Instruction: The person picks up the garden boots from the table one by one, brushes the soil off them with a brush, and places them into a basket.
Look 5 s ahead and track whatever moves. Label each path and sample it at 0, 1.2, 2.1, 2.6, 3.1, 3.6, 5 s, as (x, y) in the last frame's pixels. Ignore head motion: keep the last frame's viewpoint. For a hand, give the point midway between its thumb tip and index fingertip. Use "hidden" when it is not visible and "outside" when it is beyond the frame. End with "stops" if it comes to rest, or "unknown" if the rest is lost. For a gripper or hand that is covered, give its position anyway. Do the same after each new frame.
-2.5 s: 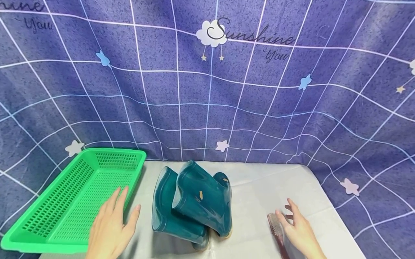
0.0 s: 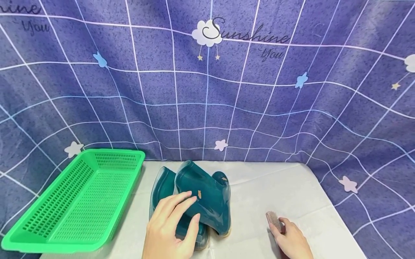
pink scrub brush with white bristles: (275, 229) (274, 228) (274, 222) (260, 209) (240, 203) (229, 198) (218, 204)
left hand: (192, 204) (176, 206) (172, 197) (173, 198) (175, 197) (175, 195) (179, 195)
right hand: (270, 222) (270, 227) (269, 230) (257, 214) (238, 207) (229, 202) (218, 207)

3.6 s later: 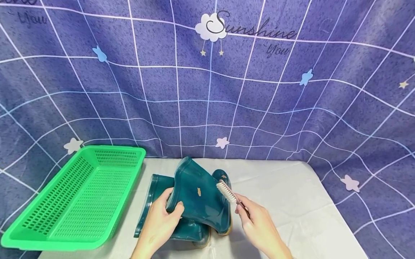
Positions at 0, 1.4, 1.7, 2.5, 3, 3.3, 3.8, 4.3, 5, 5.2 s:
pink scrub brush with white bristles: (231, 197) (221, 203) (216, 202) (213, 204) (213, 204) (214, 204) (214, 205) (211, 206) (215, 208) (218, 202)
right hand: (231, 200) (220, 206) (216, 204) (214, 207) (214, 207) (214, 208) (214, 207) (211, 209) (216, 212) (218, 205)

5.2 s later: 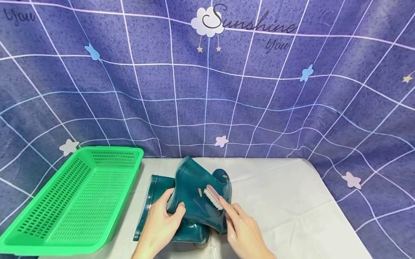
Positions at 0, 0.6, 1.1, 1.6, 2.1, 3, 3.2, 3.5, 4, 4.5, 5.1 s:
pink scrub brush with white bristles: (218, 203) (212, 202) (213, 202) (212, 204) (216, 201) (218, 204) (226, 206) (239, 204) (240, 203) (240, 205) (232, 204)
right hand: (218, 206) (214, 207) (214, 207) (214, 207) (217, 205) (220, 207) (227, 208) (238, 208) (239, 204) (240, 206) (232, 207)

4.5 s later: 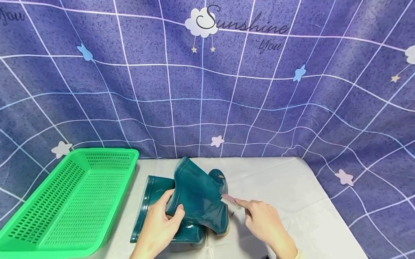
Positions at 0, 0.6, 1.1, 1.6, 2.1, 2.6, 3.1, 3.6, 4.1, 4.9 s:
pink scrub brush with white bristles: (236, 204) (228, 204) (230, 204) (232, 205) (234, 203) (237, 185) (232, 185) (235, 182) (235, 185) (233, 180)
right hand: (236, 205) (229, 206) (232, 207) (232, 207) (233, 204) (235, 187) (230, 186) (233, 185) (234, 187) (232, 183)

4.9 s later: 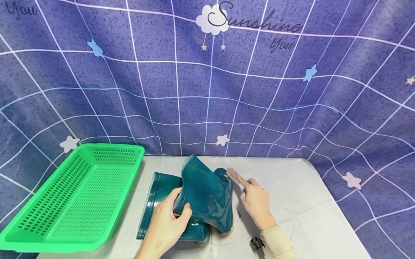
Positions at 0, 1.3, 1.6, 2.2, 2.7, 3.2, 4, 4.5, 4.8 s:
teal rubber garden boot: (207, 195) (196, 198) (194, 198) (197, 199) stops
left hand: (186, 195) (166, 198) (161, 198) (167, 198) (169, 197) (171, 197) stops

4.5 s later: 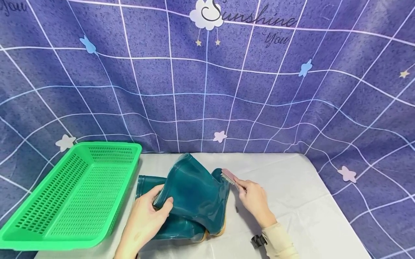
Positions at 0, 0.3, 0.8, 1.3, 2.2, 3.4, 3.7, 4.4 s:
teal rubber garden boot: (197, 195) (196, 195) (197, 195) (198, 194) (204, 195) (226, 196) (238, 199) (236, 189)
pink scrub brush with white bristles: (233, 180) (238, 178) (239, 181) (231, 181) (235, 186) (275, 193) (286, 197) (270, 207)
left hand: (168, 192) (169, 192) (170, 193) (171, 192) (187, 190) (222, 169) (232, 169) (231, 157)
right hand: (231, 181) (235, 179) (237, 182) (232, 181) (235, 186) (275, 195) (281, 195) (265, 204)

